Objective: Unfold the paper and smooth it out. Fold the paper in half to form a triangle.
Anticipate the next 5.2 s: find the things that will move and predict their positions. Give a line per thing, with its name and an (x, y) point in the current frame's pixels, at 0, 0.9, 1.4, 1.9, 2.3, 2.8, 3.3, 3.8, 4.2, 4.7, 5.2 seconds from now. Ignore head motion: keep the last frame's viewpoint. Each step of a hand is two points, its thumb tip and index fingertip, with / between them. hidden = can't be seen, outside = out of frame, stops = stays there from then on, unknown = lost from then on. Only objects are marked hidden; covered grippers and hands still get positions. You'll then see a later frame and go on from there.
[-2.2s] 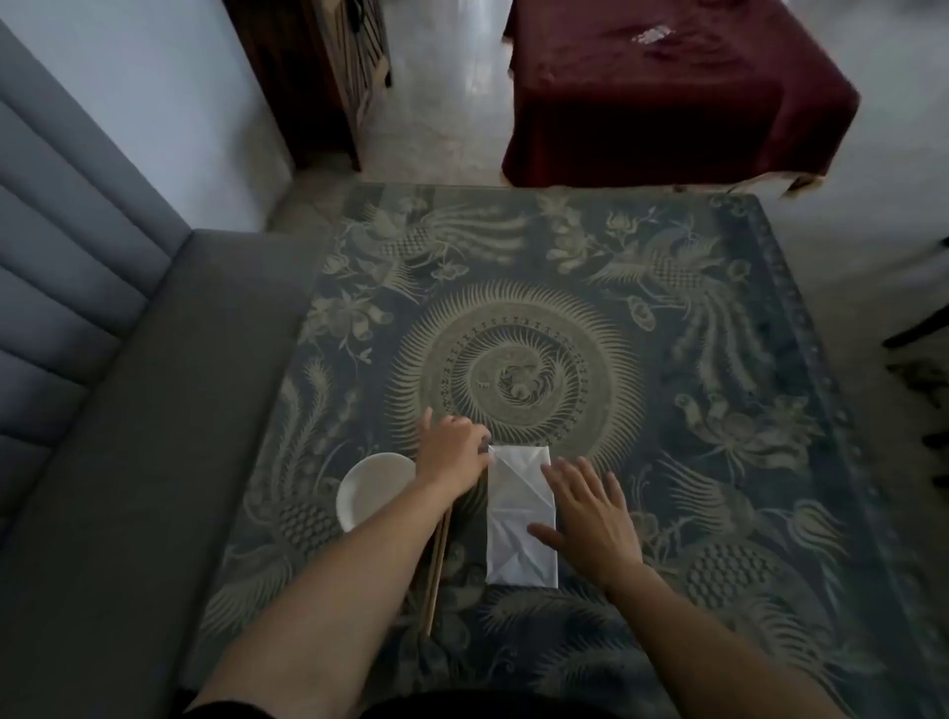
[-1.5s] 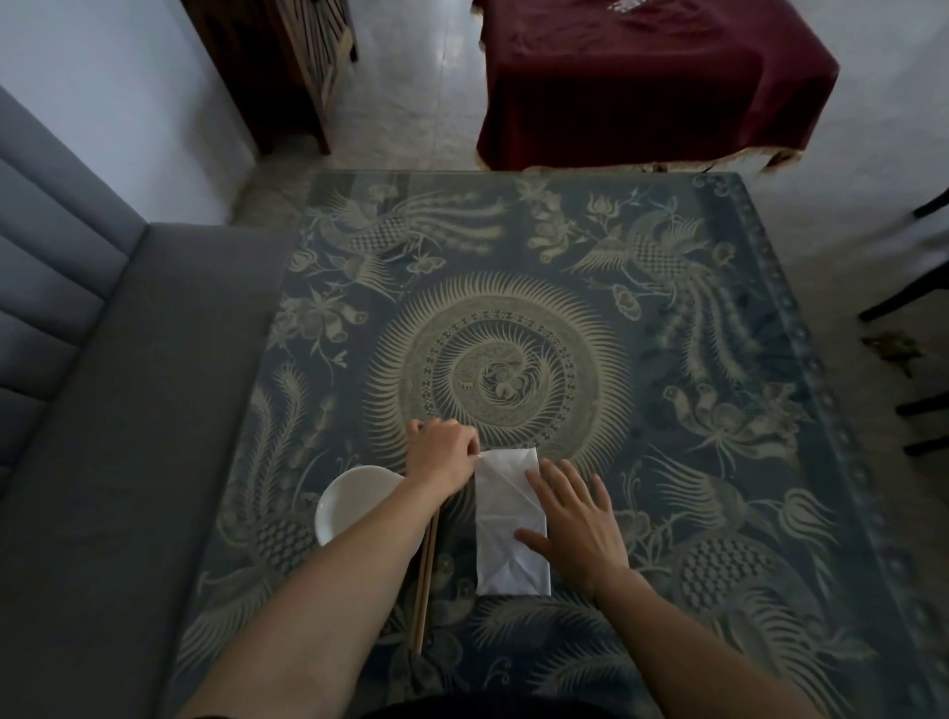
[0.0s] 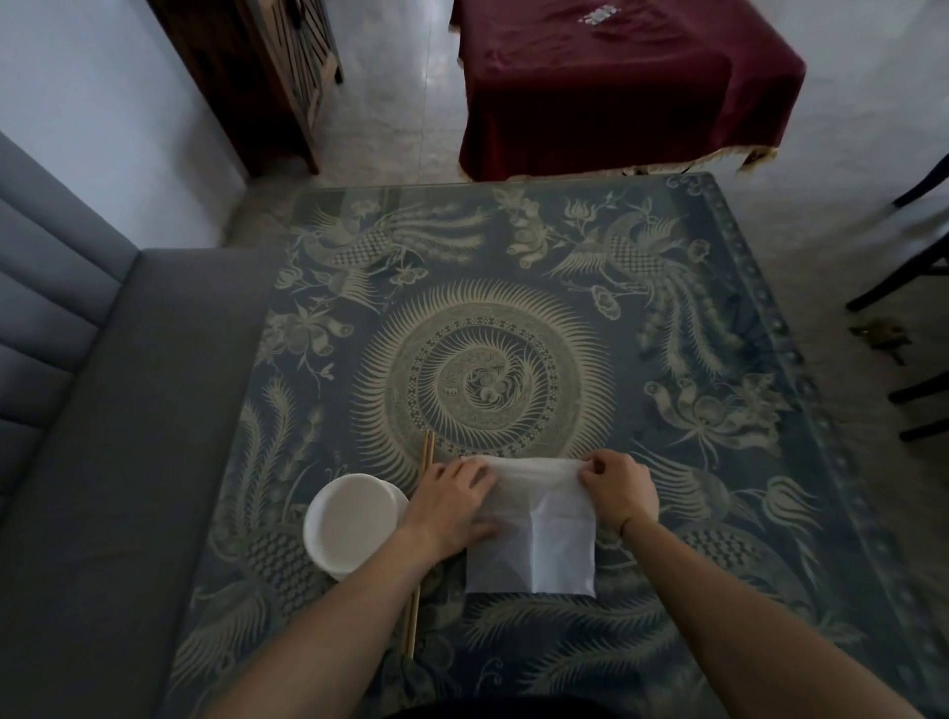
left hand: (497, 522)/(492, 467) (522, 510)/(505, 467) (526, 559)/(507, 474) (530, 543)/(510, 471) (524, 510)/(506, 462) (534, 534)/(507, 467) (531, 518)/(502, 453) (558, 453)/(560, 437) (596, 455)/(604, 439) (593, 456)/(592, 452) (580, 450)/(593, 445)
right hand: (588, 470)/(579, 468) (543, 500)/(543, 460) (541, 554)/(562, 482) (545, 532)/(560, 476) (535, 507)/(549, 461) (535, 525)/(552, 466) (547, 504)/(570, 449) (534, 580)/(524, 539) (531, 608)/(520, 560) (532, 603)/(520, 561) (528, 595)/(522, 549)

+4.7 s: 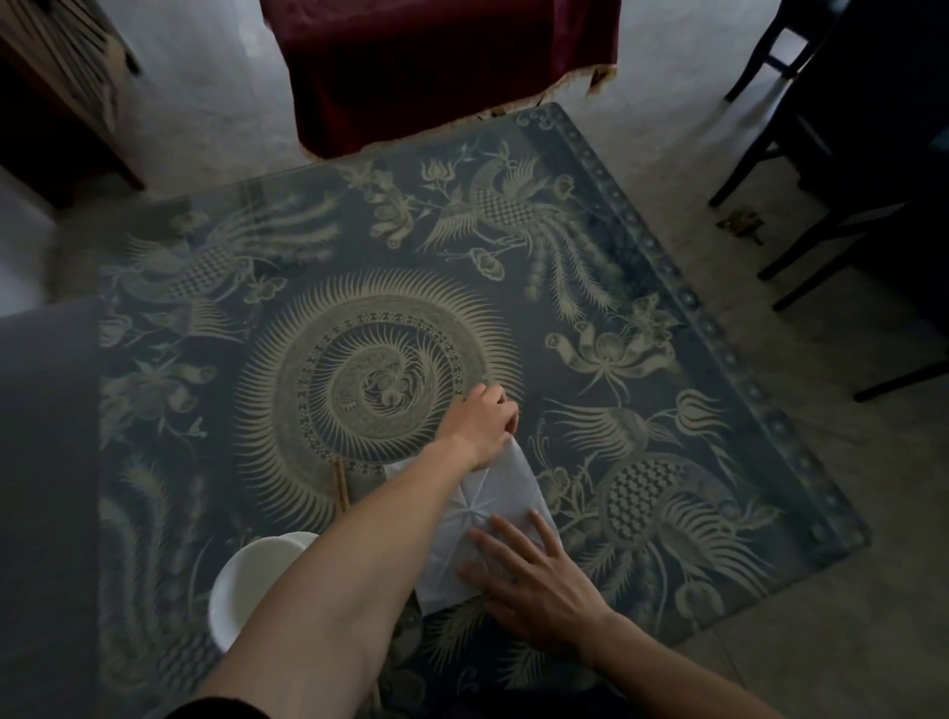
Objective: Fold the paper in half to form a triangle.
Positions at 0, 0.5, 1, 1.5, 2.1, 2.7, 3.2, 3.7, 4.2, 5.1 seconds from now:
left hand: (512, 429)/(510, 424) (496, 429)/(507, 420) (477, 441)/(489, 444) (465, 512)/(475, 513) (454, 559)/(463, 557) (443, 569)/(457, 560) (490, 526)/(490, 476) (448, 513)/(433, 459) (458, 503)/(438, 449) (492, 547)/(461, 468)
right hand: (489, 600)/(467, 561) (483, 593)/(467, 548) (499, 550)/(486, 513) (559, 518)/(565, 484) (573, 520)/(565, 507) (581, 539)/(555, 501) (505, 539)/(512, 485) (527, 545)/(549, 494) (537, 540)/(553, 487) (496, 555)/(531, 479)

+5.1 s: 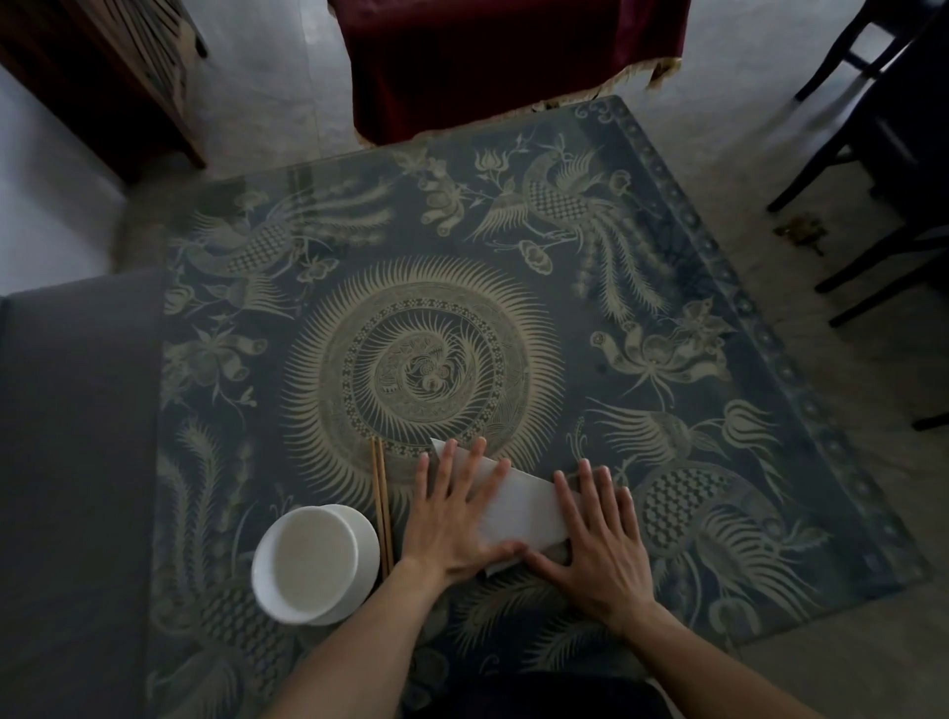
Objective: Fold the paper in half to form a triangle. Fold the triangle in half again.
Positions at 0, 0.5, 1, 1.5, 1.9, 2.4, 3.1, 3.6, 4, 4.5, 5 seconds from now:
white paper sheet: (515, 508) (518, 507) (505, 502) (504, 503) (506, 505) (507, 505) (523, 518) (571, 523) (559, 516) (573, 510) (548, 514)
left hand: (522, 539)/(497, 458) (512, 514)/(484, 438) (445, 437)/(442, 427) (446, 434)/(442, 431) (446, 438)/(446, 433) (442, 440)/(445, 442) (503, 466)/(507, 464) (565, 492)/(568, 491) (586, 506)/(593, 508) (572, 520)/(577, 509) (560, 578)/(530, 513)
right hand: (527, 547)/(566, 476) (535, 541)/(567, 470) (534, 555)/(520, 503) (534, 556)/(522, 507) (528, 552)/(515, 494) (530, 553)/(514, 493) (582, 562)/(562, 511) (642, 575)/(617, 534) (645, 569)/(621, 531) (656, 566)/(628, 536) (579, 566)/(562, 499)

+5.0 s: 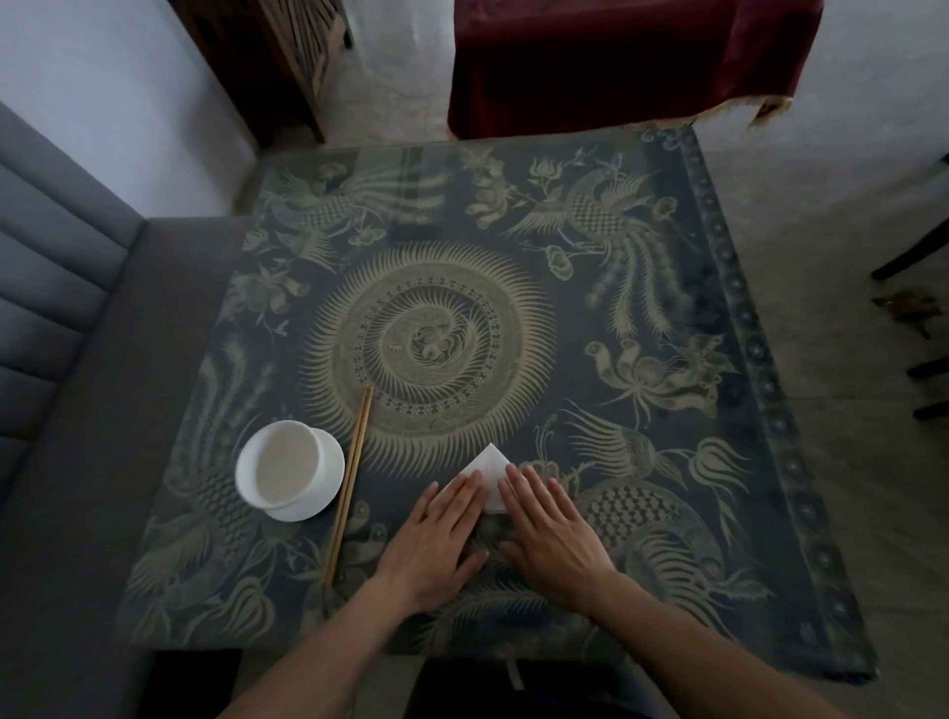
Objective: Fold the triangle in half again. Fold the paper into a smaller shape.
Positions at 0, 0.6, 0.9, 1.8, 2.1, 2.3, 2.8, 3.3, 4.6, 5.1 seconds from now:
left hand: (485, 545)/(477, 482) (472, 523)/(467, 469) (483, 497)/(480, 446) (482, 499)/(476, 447) (481, 523)/(474, 473) (489, 538)/(476, 489) (455, 556)/(445, 507) (491, 501)/(495, 455) (450, 543)/(436, 488) (459, 497)/(442, 483)
right hand: (503, 538)/(507, 476) (495, 529)/(510, 471) (481, 505)/(502, 454) (478, 508)/(505, 454) (489, 527)/(505, 470) (496, 540)/(510, 488) (545, 561)/(553, 506) (496, 536)/(504, 475) (545, 563)/(557, 500) (533, 555)/(519, 512)

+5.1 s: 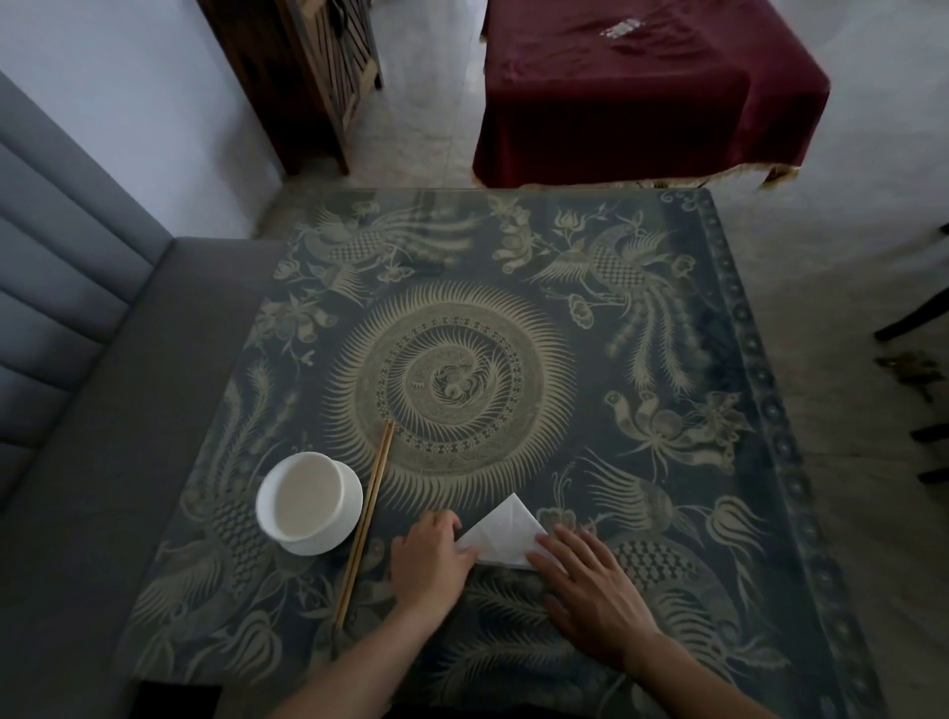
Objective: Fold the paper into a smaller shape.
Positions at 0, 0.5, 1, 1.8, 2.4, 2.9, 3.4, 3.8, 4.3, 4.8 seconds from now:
white paper sheet: (509, 538) (517, 543) (521, 522) (531, 528) (527, 530) (524, 535) stops
left hand: (476, 541)/(460, 526) (486, 548)/(479, 547) (492, 499)/(490, 498) (527, 538)/(524, 535) (537, 569)/(531, 536) (490, 592)/(499, 534) (480, 591)/(499, 524) (476, 593)/(499, 535) (478, 592)/(498, 534) (515, 572)/(531, 522)
right hand: (550, 607)/(537, 561) (567, 609)/(548, 572) (534, 579)/(526, 524) (560, 630)/(535, 585) (569, 638)/(541, 593) (530, 574)/(535, 512) (531, 583)/(515, 528) (506, 583)/(507, 530) (549, 549)/(548, 501) (557, 540)/(541, 495)

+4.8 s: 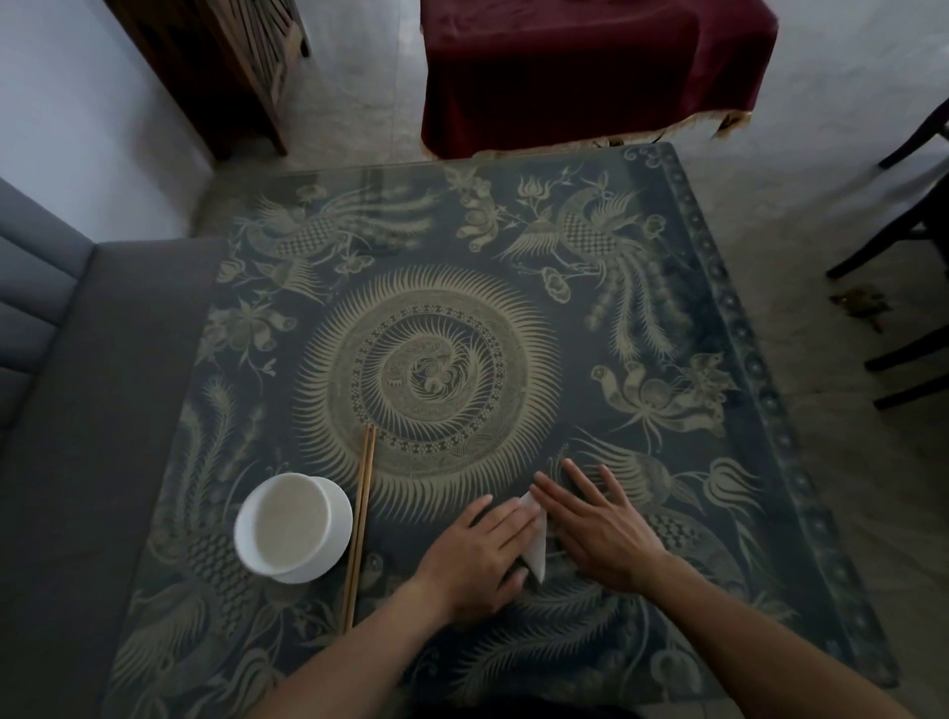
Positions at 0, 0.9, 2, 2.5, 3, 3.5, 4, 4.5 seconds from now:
left hand: (522, 567)/(531, 513) (536, 642)/(540, 574) (526, 604)/(526, 538) (521, 613)/(525, 555) (529, 498)/(515, 474) (534, 511)/(525, 500) (509, 526)/(512, 517) (500, 522)/(506, 517)
right hand: (560, 528)/(538, 483) (554, 596)/(540, 484) (537, 559)/(537, 484) (537, 584)/(534, 487) (542, 522)/(561, 474) (544, 524)/(558, 480) (537, 527)/(545, 507) (547, 537)/(541, 526)

